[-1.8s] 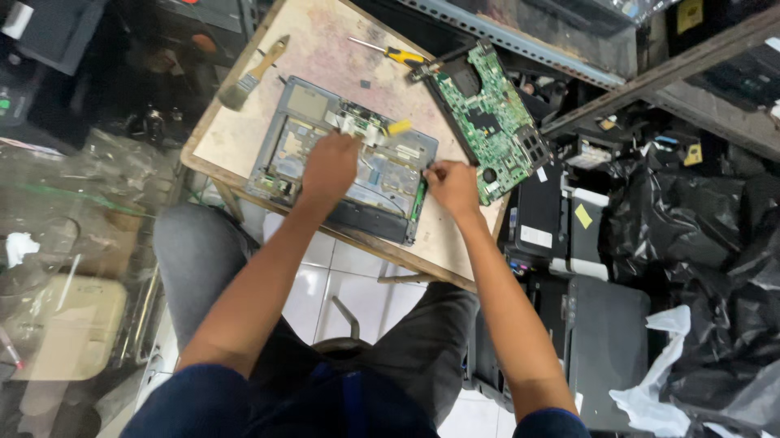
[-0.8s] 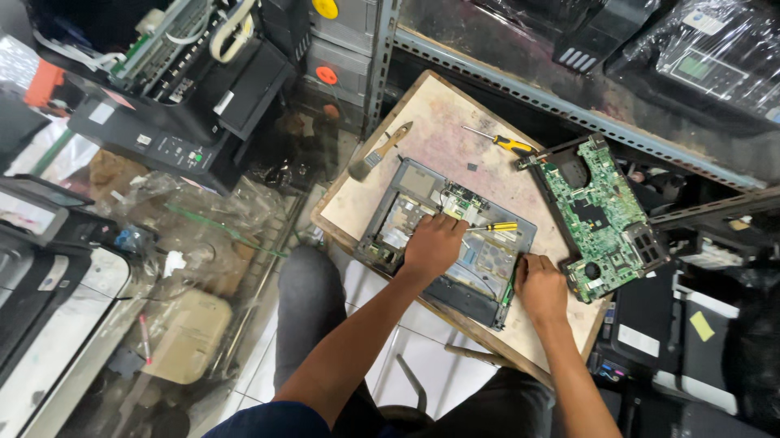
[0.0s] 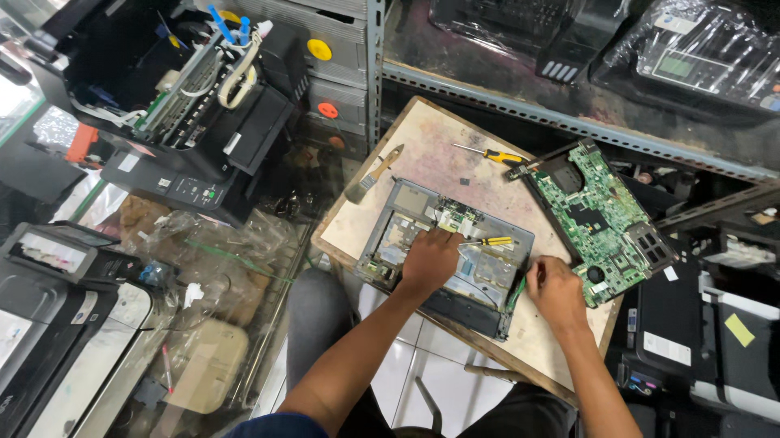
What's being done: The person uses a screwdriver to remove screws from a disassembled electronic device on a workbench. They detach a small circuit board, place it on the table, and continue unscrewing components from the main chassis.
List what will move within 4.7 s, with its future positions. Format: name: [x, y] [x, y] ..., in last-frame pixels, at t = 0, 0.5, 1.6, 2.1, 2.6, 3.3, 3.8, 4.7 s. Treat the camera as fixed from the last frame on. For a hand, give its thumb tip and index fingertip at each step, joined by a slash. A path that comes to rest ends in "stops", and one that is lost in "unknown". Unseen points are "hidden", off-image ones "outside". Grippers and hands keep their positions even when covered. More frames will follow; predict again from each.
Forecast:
small yellow-handled screwdriver: [480, 242] [522, 239] [511, 246] [497, 253] [473, 226] [493, 247] [486, 258] [553, 183]
narrow green circuit board: [518, 290] [558, 304] [533, 294] [502, 288] [474, 283] [512, 312] [550, 321] [544, 327]
left hand: [455, 247]/[457, 242] [512, 260]/[521, 251] [534, 290]/[528, 281] [522, 294]/[512, 285] [489, 260]/[486, 254] [517, 283]/[514, 275] [497, 281]/[512, 294] [449, 243]/[451, 215]
right hand: [534, 264]/[536, 263] [556, 277]/[553, 278] [542, 284]/[541, 285] [545, 295]/[540, 299] [546, 307]/[546, 311] [520, 303]/[513, 305] [562, 318]/[563, 317] [529, 213]/[525, 207]

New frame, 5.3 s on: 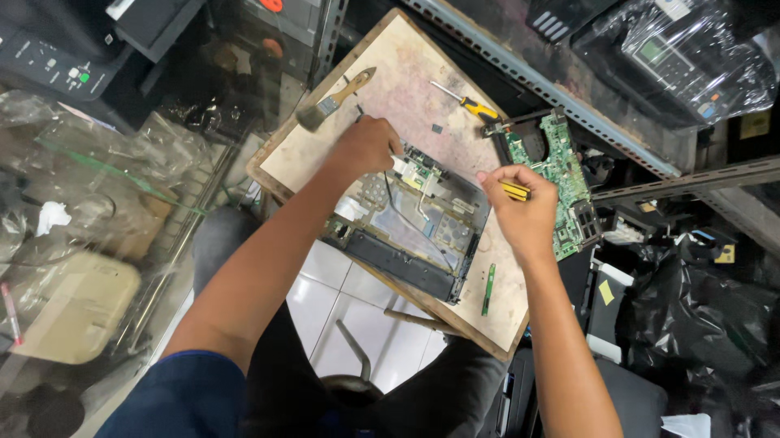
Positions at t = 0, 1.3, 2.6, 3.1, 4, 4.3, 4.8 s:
small yellow-handled screwdriver: [497, 185] [462, 172] [466, 180] [495, 202] [505, 225] [490, 227] [484, 225]
gray laptop chassis: [406, 224] [405, 211] [422, 254] stops
left hand: [388, 159]/[400, 152] [390, 172]/[396, 174] [323, 127]/[297, 106] [320, 138]/[289, 112] [328, 183]/[285, 157] [326, 192]/[282, 166] [426, 229]/[438, 223]
right hand: [482, 176]/[487, 180] [462, 155]/[456, 172] [470, 164]/[466, 181] [495, 184]/[491, 200] [507, 206]/[499, 223] [493, 204]/[489, 223] [483, 201]/[480, 224]

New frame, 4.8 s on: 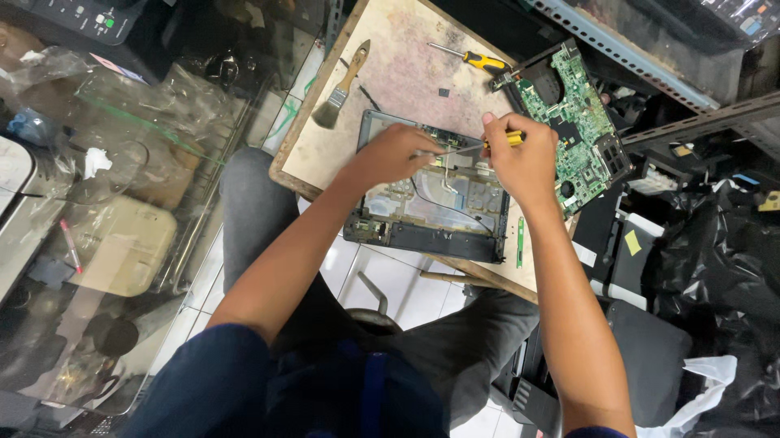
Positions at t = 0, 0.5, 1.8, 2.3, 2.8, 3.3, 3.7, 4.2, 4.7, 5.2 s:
small yellow-handled screwdriver: [487, 144] [476, 128] [476, 125] [465, 133] [456, 133] [459, 138] [459, 133] [459, 126] [470, 128] [478, 131]
left hand: [433, 159]/[445, 153] [431, 157]/[438, 153] [429, 151]/[438, 148] [441, 149]/[455, 146] [440, 151]/[443, 154] [448, 152]/[445, 147] [450, 148]/[447, 147] [451, 154]/[445, 145] [456, 144]/[457, 146] [460, 154]/[435, 145]
right hand: [486, 118]/[483, 143] [468, 97]/[468, 129] [465, 100]/[491, 120] [449, 124]/[465, 128] [458, 127]/[461, 134] [463, 123]/[467, 128] [473, 129]/[460, 120] [464, 131]/[448, 122] [468, 113]/[472, 112] [450, 132]/[463, 120]

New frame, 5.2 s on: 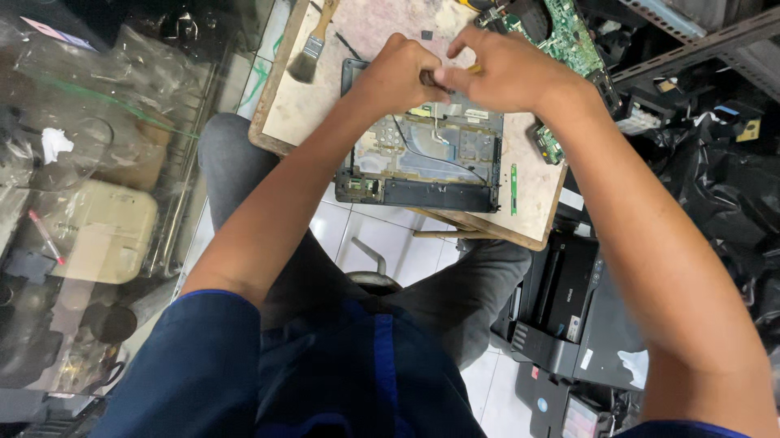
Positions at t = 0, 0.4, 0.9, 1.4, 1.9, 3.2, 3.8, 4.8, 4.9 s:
small yellow-handled screwdriver: [469, 71] [452, 67] [467, 58] [456, 63] [450, 60] [333, 25] [356, 12] [521, 101] [515, 103]
left hand: [450, 101]/[423, 93] [430, 85]/[435, 93] [439, 101]/[431, 89] [432, 103]/[430, 95] [426, 100]/[423, 96] [367, 58]/[364, 45] [382, 53]/[382, 41] [433, 121]/[437, 117] [431, 122]/[440, 115]
right hand: [440, 74]/[451, 60] [445, 76]/[442, 61] [458, 52]/[453, 60] [449, 66]/[448, 58] [451, 69]/[439, 68] [395, 28]/[392, 23] [432, 14]/outside [526, 92]/[532, 93] [519, 94]/[525, 98]

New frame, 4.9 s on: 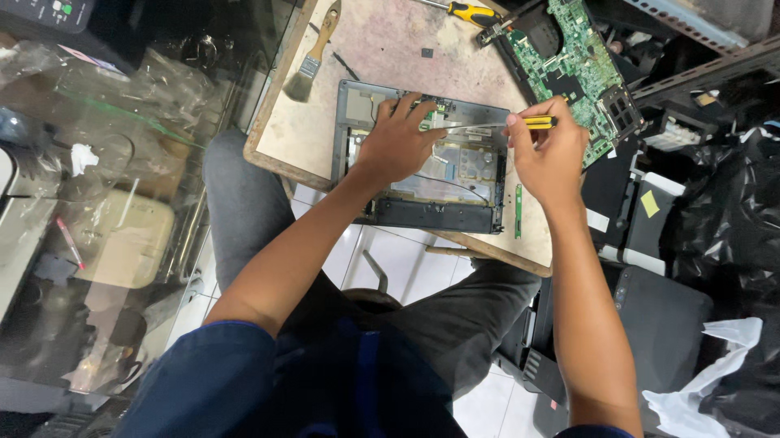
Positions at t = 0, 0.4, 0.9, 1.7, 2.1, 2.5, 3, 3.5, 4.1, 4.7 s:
small yellow-handled screwdriver: [509, 124] [516, 125] [519, 125] [510, 115] [503, 92] [506, 97] [514, 97] [508, 98] [501, 101] [490, 76]
left hand: [431, 141]/[439, 134] [432, 140]/[435, 132] [433, 138]/[440, 133] [430, 139]/[441, 120] [476, 109]/[495, 107] [481, 114]/[470, 123] [484, 124]/[486, 121] [489, 117]/[482, 120] [486, 126]/[480, 115] [479, 114]/[479, 106]
right hand: [513, 115]/[521, 119] [520, 112]/[528, 121] [523, 112]/[531, 119] [511, 107]/[520, 106] [495, 101]/[494, 94] [499, 68]/[514, 105] [496, 92]/[501, 49] [497, 101]/[496, 55] [500, 73]/[513, 100] [486, 88]/[505, 46]

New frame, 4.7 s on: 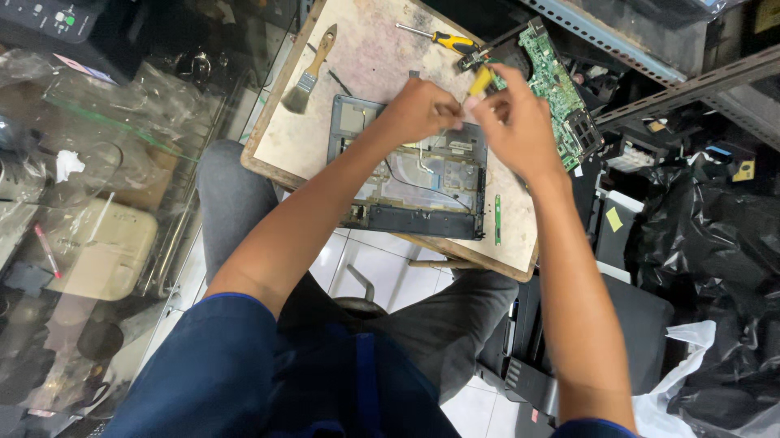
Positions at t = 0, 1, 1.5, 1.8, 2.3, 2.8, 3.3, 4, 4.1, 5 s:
small yellow-handled screwdriver: [473, 92] outside [347, 25] [447, 71] [444, 79] [438, 78] [438, 77] [442, 76] [442, 76] [441, 92]
left hand: [463, 128]/[462, 121] [331, 6]/outside [351, 50]/[355, 49] [426, 99]/[407, 106] [414, 114]/[418, 103] [410, 114]/[414, 107] [410, 113]/[414, 110] [413, 111]/[420, 103] [413, 111]/[420, 103] [428, 104]/[441, 102]
right hand: [470, 102]/[486, 68] [394, 87]/[391, 82] [410, 52]/[407, 30] [444, 59]/[444, 67] [444, 70]/[444, 75] [436, 69]/[438, 79] [436, 69]/[439, 76] [443, 71]/[440, 73] [444, 69]/[442, 71] [446, 98]/[430, 90]

